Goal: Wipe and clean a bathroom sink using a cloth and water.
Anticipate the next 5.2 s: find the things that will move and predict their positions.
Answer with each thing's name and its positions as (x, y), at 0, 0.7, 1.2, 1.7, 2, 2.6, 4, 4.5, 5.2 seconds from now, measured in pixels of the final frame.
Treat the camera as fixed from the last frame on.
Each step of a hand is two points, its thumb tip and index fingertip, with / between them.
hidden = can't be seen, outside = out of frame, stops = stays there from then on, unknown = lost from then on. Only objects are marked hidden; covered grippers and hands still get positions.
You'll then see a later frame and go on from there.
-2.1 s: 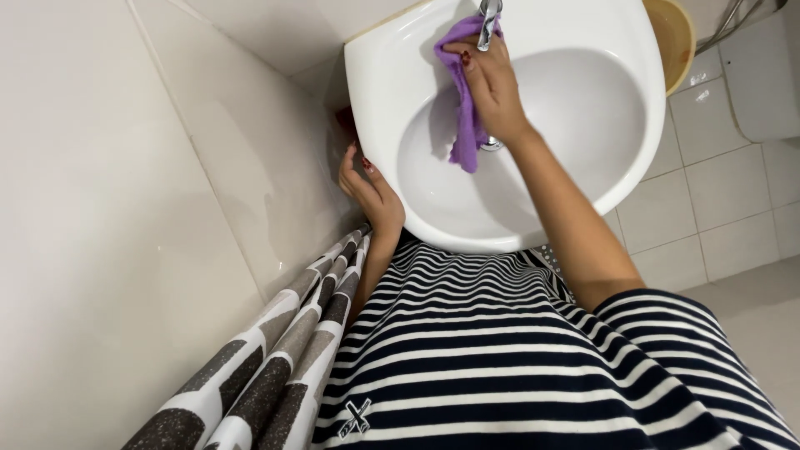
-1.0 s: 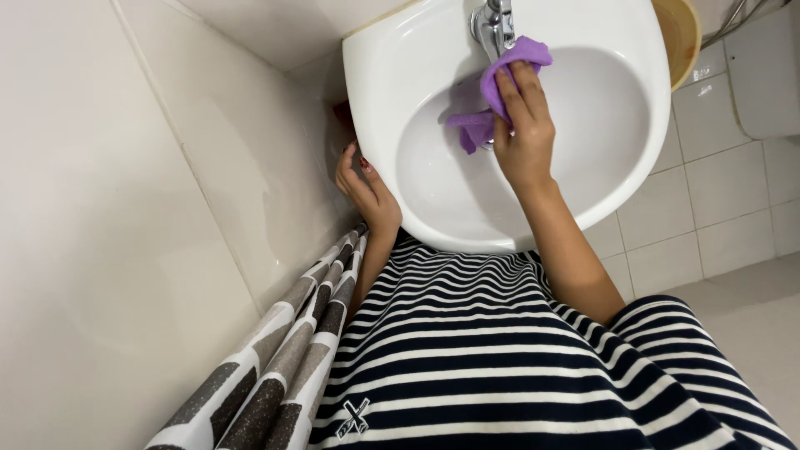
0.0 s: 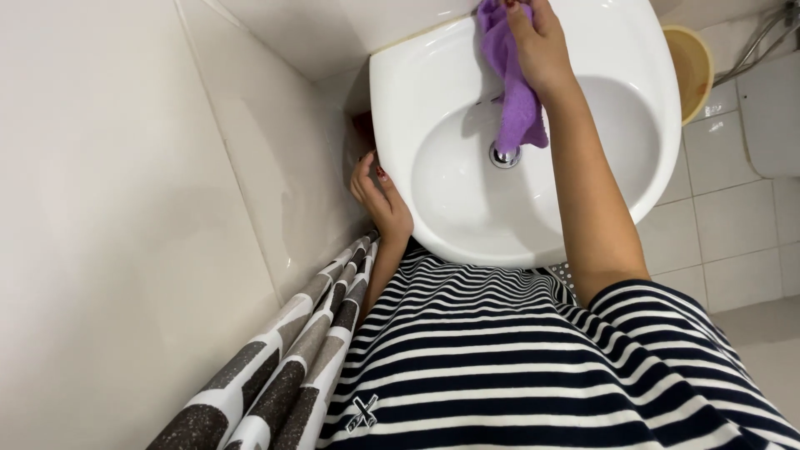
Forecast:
purple cloth: (514, 82) (529, 52) (519, 213) (566, 179) (605, 175) (583, 193) (533, 217) (556, 202) (532, 205)
left hand: (385, 173)/(371, 155) (388, 173)/(374, 155) (389, 173)/(374, 154) (506, 209)/(487, 156) (528, 195)/(529, 151) (557, 223)/(551, 172) (512, 167)/(542, 179) (534, 182)/(531, 145) (559, 232)/(552, 234)
right hand: (510, 10)/(504, 7) (504, 88)/(518, 79) (537, 199)/(537, 203) (562, 188)/(589, 172) (656, 177)/(765, 175) (637, 176)/(616, 161) (515, 240)/(546, 227) (621, 155)/(594, 202) (476, 193)/(513, 199)

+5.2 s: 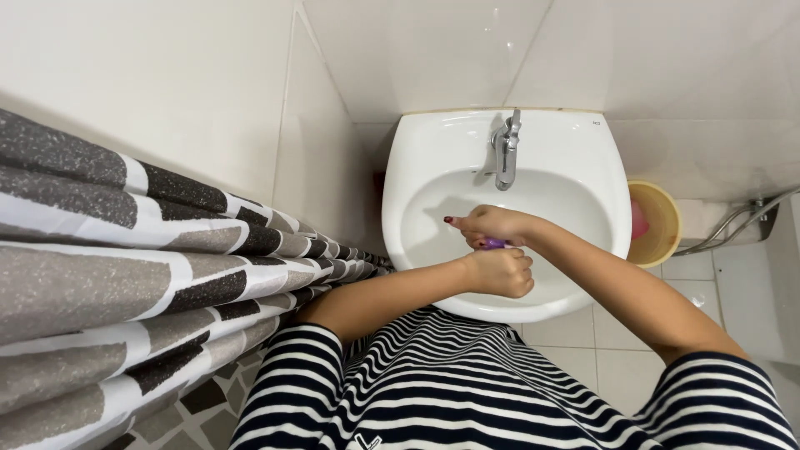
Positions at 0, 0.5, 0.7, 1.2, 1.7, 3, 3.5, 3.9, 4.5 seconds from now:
purple cloth: (494, 244) (478, 238) (472, 236) (478, 191) (457, 199) (485, 248) (471, 244) (461, 242) (465, 232)
left hand: (513, 276)/(506, 276) (491, 268)/(486, 268) (494, 272)/(490, 272) (448, 221)/(459, 201) (452, 178)/(481, 188) (533, 300)/(501, 282) (518, 271)/(500, 270) (491, 273)/(478, 265) (459, 246)/(442, 210)
right hand: (450, 220)/(479, 232) (432, 227)/(459, 244) (442, 216)/(458, 236) (451, 183)/(463, 181) (416, 281)/(442, 254) (431, 230)/(466, 237) (424, 232)/(445, 240) (424, 212)/(442, 232) (483, 242)/(481, 218)

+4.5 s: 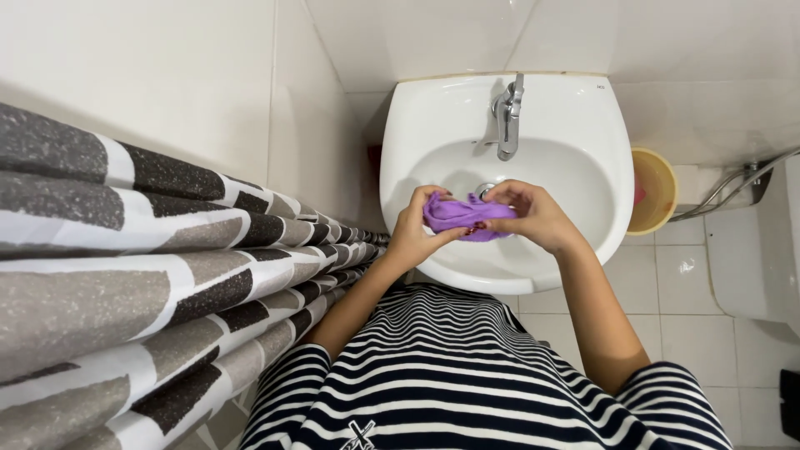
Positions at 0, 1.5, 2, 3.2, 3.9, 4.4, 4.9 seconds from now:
purple cloth: (469, 216) (603, 294) (579, 318) (577, 129) (555, 115) (580, 217) (428, 176)
left hand: (463, 231)/(445, 194) (516, 274)/(512, 260) (531, 313)/(548, 288) (443, 246)/(451, 234) (418, 218)/(429, 207) (399, 194)/(399, 173) (387, 190)/(379, 171)
right hand: (488, 226)/(485, 201) (649, 318)/(638, 318) (634, 317)/(627, 314) (547, 98)/(581, 83) (531, 120)/(548, 89) (566, 242)/(585, 227) (393, 182)/(427, 162)

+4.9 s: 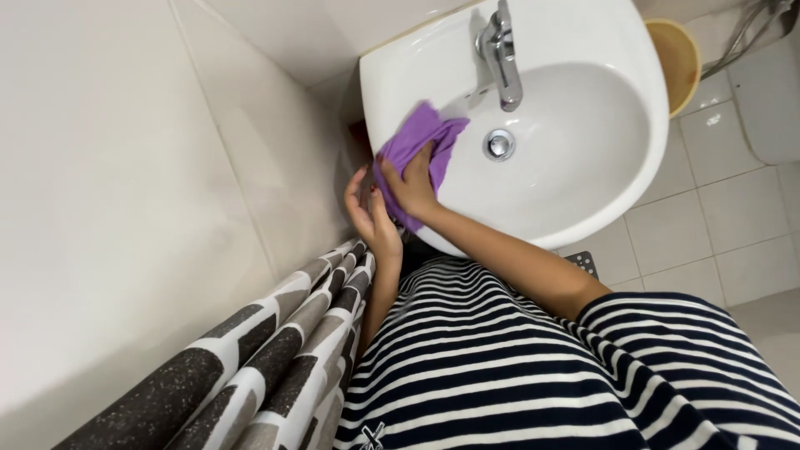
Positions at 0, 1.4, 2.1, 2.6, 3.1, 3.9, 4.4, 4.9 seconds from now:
purple cloth: (416, 153) (535, 148) (463, 154) (549, 131) (534, 175) (396, 114) (403, 155) (467, 195)
left hand: (378, 190)/(362, 173) (372, 199)/(365, 182) (385, 206)/(378, 188) (385, 200)/(377, 183) (386, 198)/(381, 183) (369, 209)/(358, 186) (371, 191)/(360, 170) (365, 190)/(356, 174)
right hand: (381, 173)/(410, 136) (497, 183)/(522, 134) (428, 171)/(454, 149) (488, 167)/(511, 118) (491, 218)/(495, 186) (384, 158)/(377, 113) (397, 231)/(384, 193) (431, 218)/(431, 202)

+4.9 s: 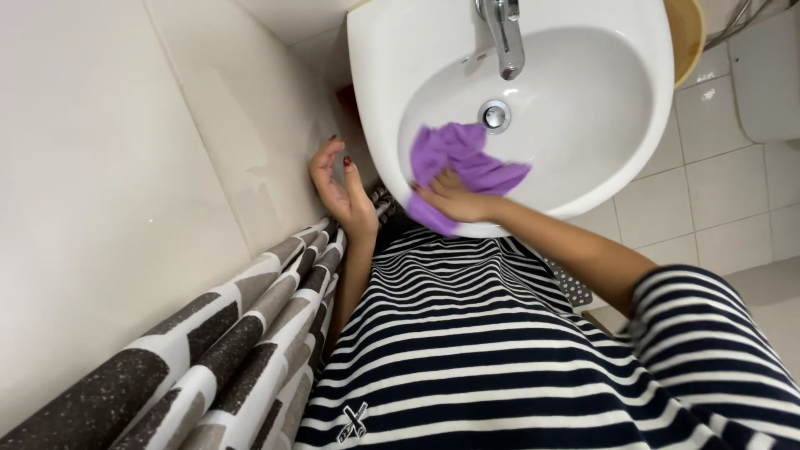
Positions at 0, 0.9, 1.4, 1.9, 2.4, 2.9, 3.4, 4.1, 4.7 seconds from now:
purple cloth: (458, 169) (632, 91) (500, 41) (513, 37) (487, 56) (577, 102) (491, 22) (465, 94) (541, 153)
left hand: (349, 163)/(338, 145) (368, 141)/(334, 122) (354, 152)/(322, 133) (363, 154)/(335, 133) (362, 165)/(332, 143) (361, 164)/(334, 139) (356, 171)/(329, 146) (361, 166)/(335, 141) (369, 164)/(346, 139)
right hand: (419, 193)/(420, 175) (633, 87)/(634, 99) (494, 47)/(488, 40) (495, 72)/(498, 30) (490, 12)/(510, 8) (611, 68)/(582, 71) outside (471, 71)/(468, 59) (513, 174)/(504, 157)

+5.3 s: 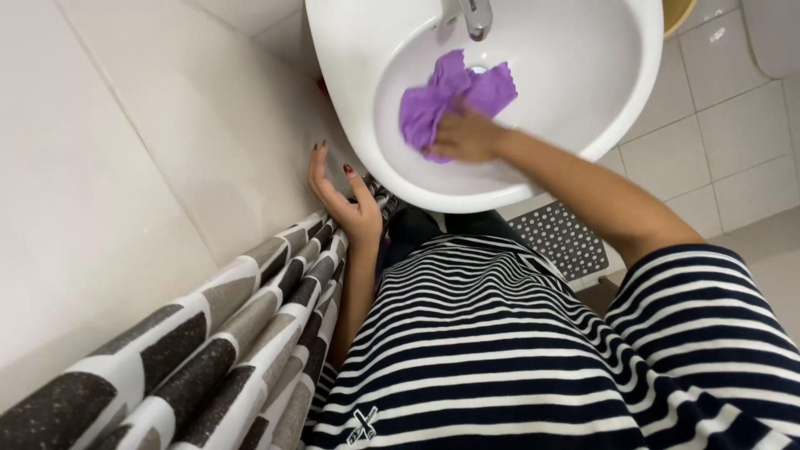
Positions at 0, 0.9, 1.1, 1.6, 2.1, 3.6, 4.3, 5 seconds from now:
purple cloth: (452, 103) (428, 169) (557, 146) (522, 192) (567, 149) (540, 211) (473, 203) (368, 191)
left hand: (350, 169)/(323, 148) (368, 163)/(348, 139) (386, 152)/(369, 125) (463, 131)/(466, 92) (446, 146)/(449, 111) (409, 133)/(408, 102) (345, 195)/(332, 169) (341, 204)/(350, 180)
right hand: (426, 145)/(417, 118) (451, 209)/(442, 190) (582, 177)/(581, 161) (486, 223)/(499, 223) (626, 117)/(619, 117) (556, 174)/(532, 152) (496, 189)/(449, 176) (401, 256)/(398, 217)

